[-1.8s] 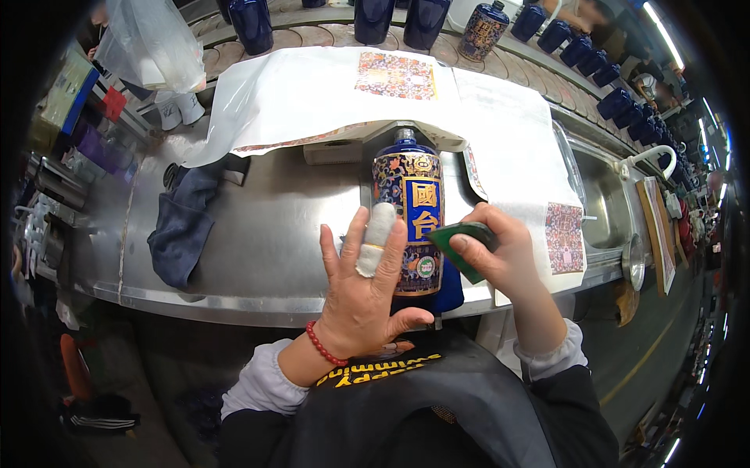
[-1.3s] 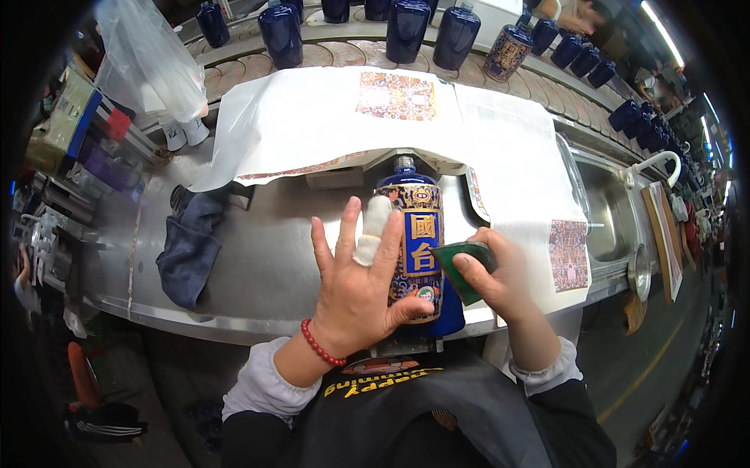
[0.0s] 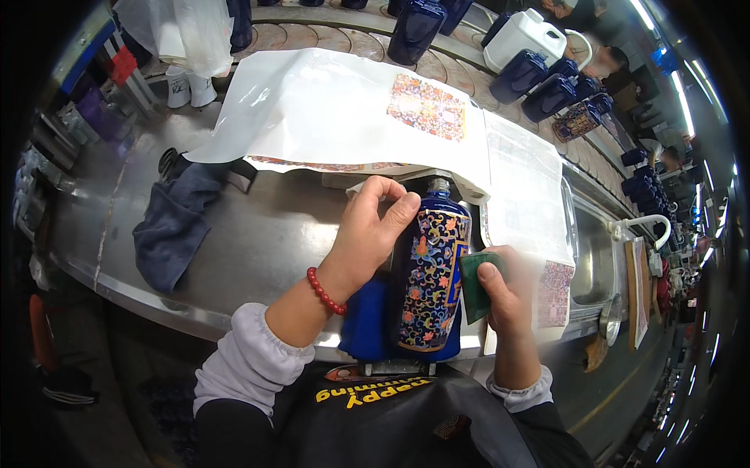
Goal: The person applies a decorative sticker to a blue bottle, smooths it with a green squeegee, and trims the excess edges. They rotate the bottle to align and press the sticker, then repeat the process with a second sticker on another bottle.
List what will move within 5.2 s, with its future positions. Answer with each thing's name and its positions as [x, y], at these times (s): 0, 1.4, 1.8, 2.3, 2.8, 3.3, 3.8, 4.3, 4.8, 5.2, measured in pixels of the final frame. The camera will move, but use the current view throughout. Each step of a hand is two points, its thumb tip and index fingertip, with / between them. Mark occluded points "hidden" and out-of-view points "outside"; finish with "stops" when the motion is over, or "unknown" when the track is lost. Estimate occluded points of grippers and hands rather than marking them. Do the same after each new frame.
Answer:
blue bottle with decorative sticker: [429, 271] [432, 272] [432, 271] [430, 268] [429, 264] [424, 255] stops
green squeegee: [476, 284] [478, 181] [462, 171] [454, 157] [484, 203] [481, 241] [485, 227] [461, 157] [462, 161] [456, 161]
left hand: [414, 197]/[406, 198] [400, 202]/[406, 200] [401, 207]/[408, 199] [435, 222]/[414, 195] [405, 197]/[413, 194] [400, 212]/[403, 190] [395, 217]/[397, 194] [392, 212]/[392, 195] [399, 213]/[404, 188] [403, 213]/[405, 189]
right hand: [481, 265]/[477, 259] [451, 179]/[452, 164] [424, 180]/[423, 168] [425, 151]/[424, 140] [478, 179]/[474, 172] [484, 217]/[480, 208] [487, 213]/[484, 196] [437, 150]/[432, 135] [436, 160]/[430, 146] [430, 161]/[423, 146]

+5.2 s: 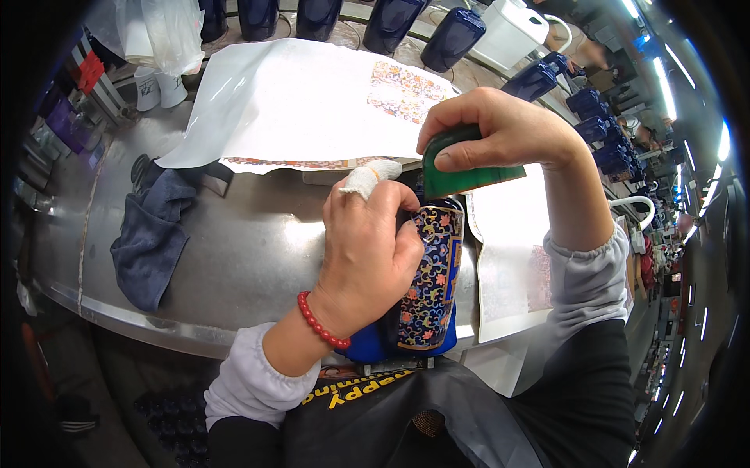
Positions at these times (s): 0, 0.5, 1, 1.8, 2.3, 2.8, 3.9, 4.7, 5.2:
blue bottle with decorative sticker: [429, 271] [429, 270] [425, 268] [432, 265] [442, 293] [442, 295] [441, 296] [436, 298] [452, 294]
green squeegee: [465, 171] [463, 170] [453, 162] [450, 155] [469, 185] [468, 166] [494, 234] [471, 190] [510, 201]
left hand: [404, 229]/[406, 202] [414, 222]/[409, 197] [401, 210]/[402, 194] [411, 222]/[407, 196] [428, 239]/[421, 219] [426, 241]/[423, 229] [413, 282]/[433, 262] [418, 258]/[407, 252] [461, 312]/[444, 243]
right hand: [437, 172]/[426, 152] [440, 168]/[423, 151] [464, 187]/[429, 172] [430, 158]/[407, 149] [453, 185]/[428, 169] [482, 194]/[451, 185] [466, 270]/[469, 255] [448, 238]/[458, 229] [479, 229]/[480, 201]

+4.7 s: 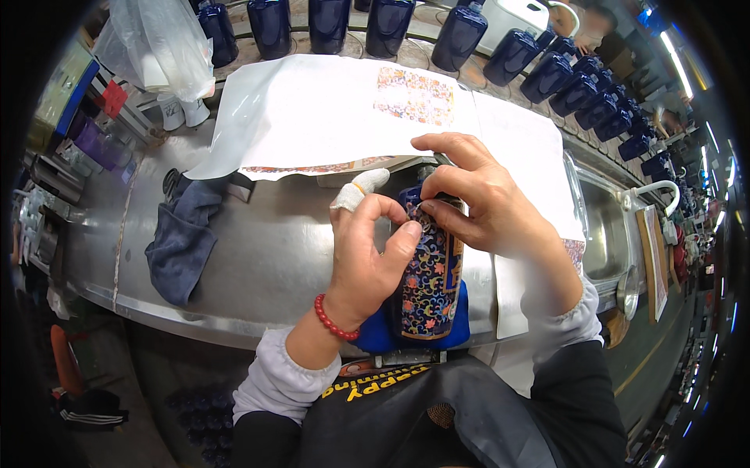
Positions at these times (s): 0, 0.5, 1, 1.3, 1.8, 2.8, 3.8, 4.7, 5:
green squeegee: [445, 161] [484, 167] hidden hidden hidden hidden hidden hidden hidden
left hand: [408, 228]/[399, 224] [446, 270]/[425, 209] [445, 275]/[410, 196] [455, 295]/[433, 204] [439, 275]/[421, 192] [435, 322]/[401, 226] [425, 277]/[404, 213] [398, 204]/[393, 204] [393, 206]/[391, 203]
right hand: [432, 207]/[438, 197] [461, 197]/[455, 169] [446, 254]/[452, 206] [443, 254]/[460, 198] [442, 257]/[456, 203] [455, 261]/[463, 205] stops

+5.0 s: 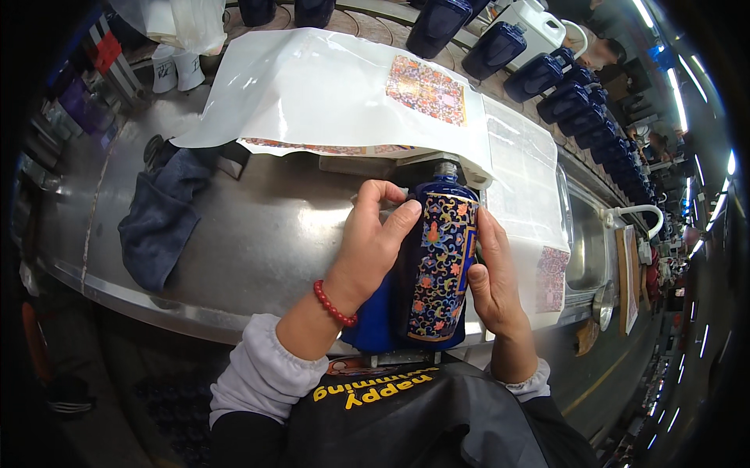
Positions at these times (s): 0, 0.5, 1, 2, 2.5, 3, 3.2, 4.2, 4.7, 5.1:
green squeegee: hidden hidden hidden hidden hidden hidden hidden [506, 240] [464, 220] [458, 222]
left hand: [409, 202]/[404, 198] [406, 210]/[402, 199] [405, 253]/[396, 209] [448, 332]/[423, 233] [452, 311]/[415, 218] [417, 334]/[399, 246] [413, 331]/[407, 250] [425, 280]/[428, 257] [417, 278]/[416, 259] [417, 275]/[417, 256]

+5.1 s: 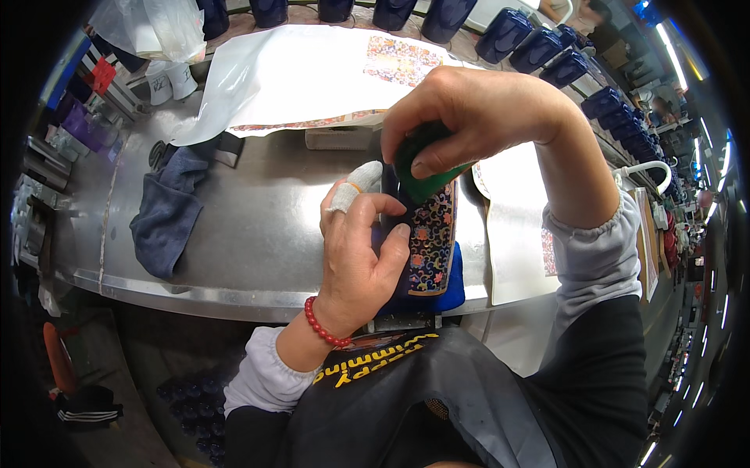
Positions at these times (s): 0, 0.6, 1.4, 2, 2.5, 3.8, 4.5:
green squeegee: [427, 167] [433, 171] [480, 204] [477, 228] [446, 250] [470, 234] [473, 235]
left hand: [399, 230]/[396, 210] [406, 233]/[401, 213] [417, 221]/[403, 204] [407, 233]/[405, 209] [401, 226]/[388, 206] [432, 220]/[401, 213] [406, 215]/[397, 201]
right hand: [420, 171]/[395, 155] [431, 177]/[404, 160] [482, 204]/[481, 172] [482, 226]/[484, 196] [458, 274]/[457, 252] [475, 253]/[484, 226] [475, 250]/[485, 224]

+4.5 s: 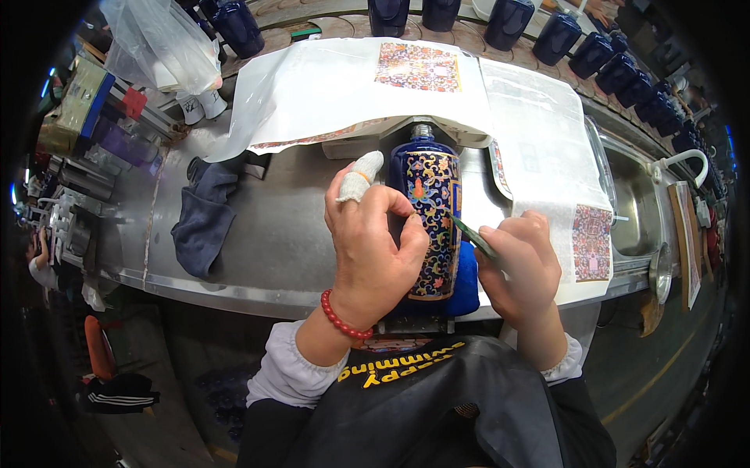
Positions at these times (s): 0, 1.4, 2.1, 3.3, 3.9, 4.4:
green squeegee: [477, 240] [473, 221] hidden hidden [473, 260] [434, 328]
left hand: [411, 220]/[401, 207] [403, 208]/[386, 181] [428, 288]/[375, 187] [422, 289]/[375, 191] [417, 288]/[374, 192] [414, 302]/[375, 196]
right hand: [483, 255]/[484, 228] [469, 245]/[448, 214] [454, 277]/[449, 228] [439, 290]/[455, 215] [448, 282]/[466, 213] [450, 333]/[445, 325]

